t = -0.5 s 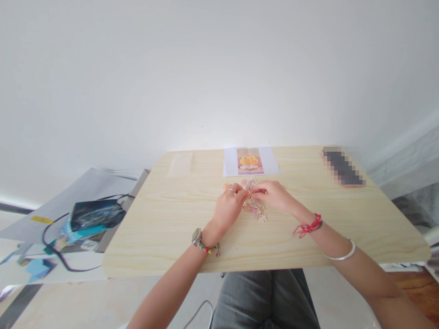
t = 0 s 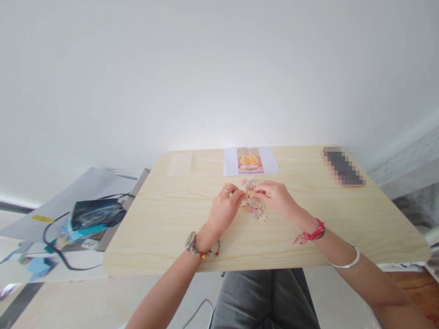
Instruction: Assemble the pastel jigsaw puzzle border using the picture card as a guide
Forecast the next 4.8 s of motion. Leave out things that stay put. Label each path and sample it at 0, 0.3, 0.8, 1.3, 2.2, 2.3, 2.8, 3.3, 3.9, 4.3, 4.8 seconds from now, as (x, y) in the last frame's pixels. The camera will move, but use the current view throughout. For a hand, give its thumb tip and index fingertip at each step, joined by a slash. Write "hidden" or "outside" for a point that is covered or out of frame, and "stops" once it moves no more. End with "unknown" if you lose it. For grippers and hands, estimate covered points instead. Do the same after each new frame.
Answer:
small pastel jigsaw piece: (248, 193) (238, 193) (225, 187) hidden hidden hidden hidden hidden hidden hidden hidden
small pastel jigsaw piece: hidden hidden hidden (250, 198) (275, 191) (278, 189) hidden hidden hidden hidden hidden
small pink jigsaw piece: hidden hidden hidden hidden hidden hidden hidden hidden (258, 211) (243, 202) (235, 201)
left hand: (244, 196)/(244, 196) (234, 195)/(234, 195) (220, 188)/(220, 191) (243, 207)/(246, 201) (268, 194)/(266, 197) (271, 192)/(270, 194) (251, 203)/(253, 199) (253, 224)/(250, 218) (252, 219)/(250, 217) (240, 207)/(239, 208) (230, 202)/(230, 204)
right hand: (256, 194)/(252, 196) (245, 192)/(242, 195) (233, 184)/(235, 188) (257, 202)/(253, 204) (280, 195)/(277, 195) (283, 193)/(280, 192) (281, 198)/(276, 196) (257, 213)/(253, 215) (258, 212)/(260, 213) (248, 202)/(249, 203) (242, 199)/(240, 201)

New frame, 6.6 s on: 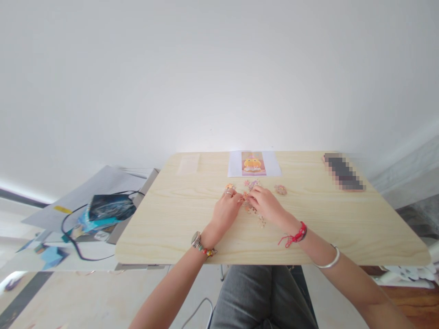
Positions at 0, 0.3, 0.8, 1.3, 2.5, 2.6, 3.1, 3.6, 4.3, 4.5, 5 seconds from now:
small pastel jigsaw piece: (246, 197) (251, 194) (262, 193) (273, 199) hidden hidden hidden hidden hidden hidden hidden
small orange jigsaw piece: hidden hidden hidden hidden hidden hidden (259, 200) (263, 203) (230, 189) (227, 188) hidden
left hand: (241, 201)/(243, 200) (247, 200)/(247, 198) (258, 201)/(259, 199) (267, 201)/(270, 199) (236, 212)/(239, 203) (237, 216)/(241, 207) (253, 207)/(258, 200) (257, 206)/(257, 206) (226, 191)/(228, 191) (222, 189)/(224, 189) (230, 205)/(233, 200)
right hand: (249, 198)/(248, 202) (255, 194)/(254, 200) (266, 193)/(263, 196) (279, 199)/(275, 201) (265, 206)/(261, 205) (261, 206)/(257, 205) (264, 199)/(262, 204) (266, 203)/(263, 204) (236, 191)/(235, 193) (231, 187)/(233, 191) (252, 209)/(251, 210)

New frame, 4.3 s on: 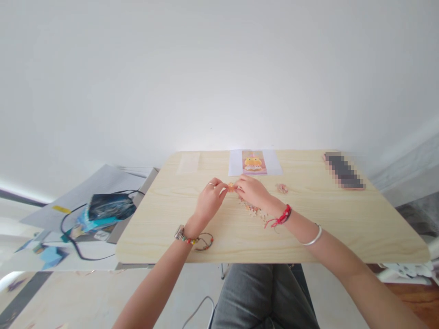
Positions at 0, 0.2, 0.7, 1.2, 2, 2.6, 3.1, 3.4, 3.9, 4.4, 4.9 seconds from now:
small yellow-orange jigsaw piece: hidden hidden hidden (253, 207) (266, 208) (248, 206) (234, 195) (226, 188) hidden hidden hidden
left hand: (227, 190)/(229, 190) (223, 187)/(225, 188) (231, 204)/(234, 199) (248, 214)/(252, 207) (256, 210)/(259, 205) (241, 210)/(242, 208) (229, 197)/(231, 197) (222, 189)/(223, 189) (229, 200)/(232, 195) (234, 205)/(238, 197) (242, 205)/(245, 200)
right hand: (237, 190)/(236, 192) (232, 186)/(233, 190) (253, 208)/(252, 208) (254, 213)/(254, 213) (264, 209)/(269, 215) (253, 206)/(250, 211) (240, 194)/(237, 197) (230, 186)/(231, 190) (242, 202)/(242, 199) (244, 200)/(242, 205) (253, 204)/(251, 205)

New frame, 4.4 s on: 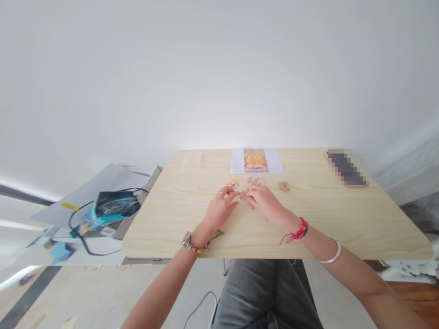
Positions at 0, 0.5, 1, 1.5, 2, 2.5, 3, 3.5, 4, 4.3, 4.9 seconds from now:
small pastel jigsaw piece: hidden (251, 199) (272, 192) (286, 184) hidden hidden hidden hidden hidden hidden hidden
small pale pink jigsaw piece: hidden hidden hidden hidden hidden (265, 204) (270, 201) (269, 199) (284, 183) (284, 185) hidden
left hand: (236, 202)/(241, 195) (245, 202)/(247, 197) (265, 194)/(267, 192) (282, 186)/(280, 182) (241, 205)/(246, 197) (256, 212)/(261, 204) (268, 205)/(269, 197) (265, 204)/(266, 201) (282, 186)/(283, 184) (268, 189)/(272, 183) (250, 215)/(255, 208)
right hand: (246, 197)/(245, 202) (255, 201)/(253, 202) (277, 193)/(275, 196) (291, 184)/(289, 188) (269, 208)/(266, 206) (267, 208)/(265, 209) (272, 201)/(268, 208) (274, 206)/(268, 201) (286, 188)/(284, 187) (287, 188)/(285, 186) (266, 209)/(263, 210)

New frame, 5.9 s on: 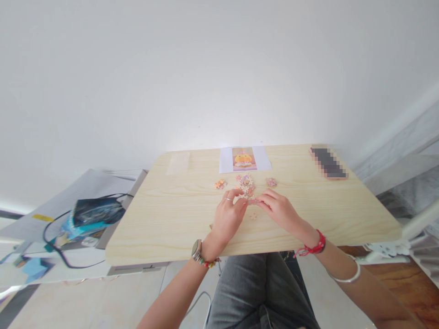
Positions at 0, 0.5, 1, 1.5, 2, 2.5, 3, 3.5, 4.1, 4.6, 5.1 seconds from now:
small pink jigsaw piece: (250, 201) (221, 184) hidden hidden hidden hidden hidden hidden hidden hidden hidden
small pastel jigsaw piece: hidden hidden hidden hidden (240, 196) (248, 198) (273, 181) (272, 182) hidden hidden hidden
left hand: (244, 203)/(247, 203) (216, 187)/(218, 187) (212, 196)/(217, 192) (233, 202)/(238, 195) (235, 200)/(236, 200) (242, 200)/(242, 201) (266, 181)/(267, 183) (254, 186)/(257, 184) (245, 206)/(246, 204) (251, 198)/(256, 195) (246, 197)/(248, 198)
right hand: (258, 202)/(253, 204) (228, 185)/(225, 187) (234, 187)/(234, 192) (244, 202)/(243, 204) (244, 200)/(244, 204) (253, 198)/(251, 203) (277, 182)/(275, 185) (278, 181)/(275, 183) (256, 201)/(257, 200) (259, 196)/(260, 204) (258, 198)/(256, 198)

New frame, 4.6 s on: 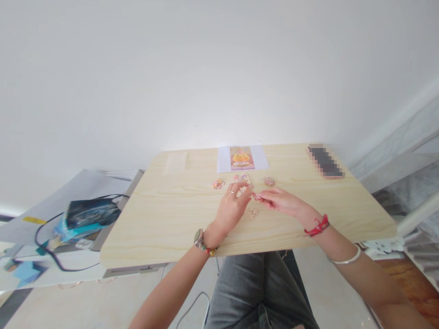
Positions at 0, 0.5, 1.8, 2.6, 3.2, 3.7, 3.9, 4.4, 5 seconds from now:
small bright pink jigsaw piece: (256, 196) (249, 196) (217, 184) hidden hidden hidden hidden hidden hidden
small pink-orange jigsaw piece: hidden hidden hidden (253, 203) (253, 200) (252, 201) (259, 194) (242, 182) (218, 185)
left hand: (249, 198)/(254, 194) (244, 197)/(246, 198) (212, 185)/(212, 184) (244, 205)/(249, 202) (248, 200)/(248, 200) (247, 202)/(249, 202) (255, 196)/(256, 195) (237, 186)/(238, 186) (211, 188)/(211, 187)
right hand: (257, 196)/(258, 203) (256, 198)/(254, 198) (230, 183)/(230, 187) (258, 201)/(255, 206) (259, 201)/(256, 203) (259, 202)/(256, 204) (267, 195)/(262, 197) (248, 185)/(246, 187) (226, 184)/(226, 187)

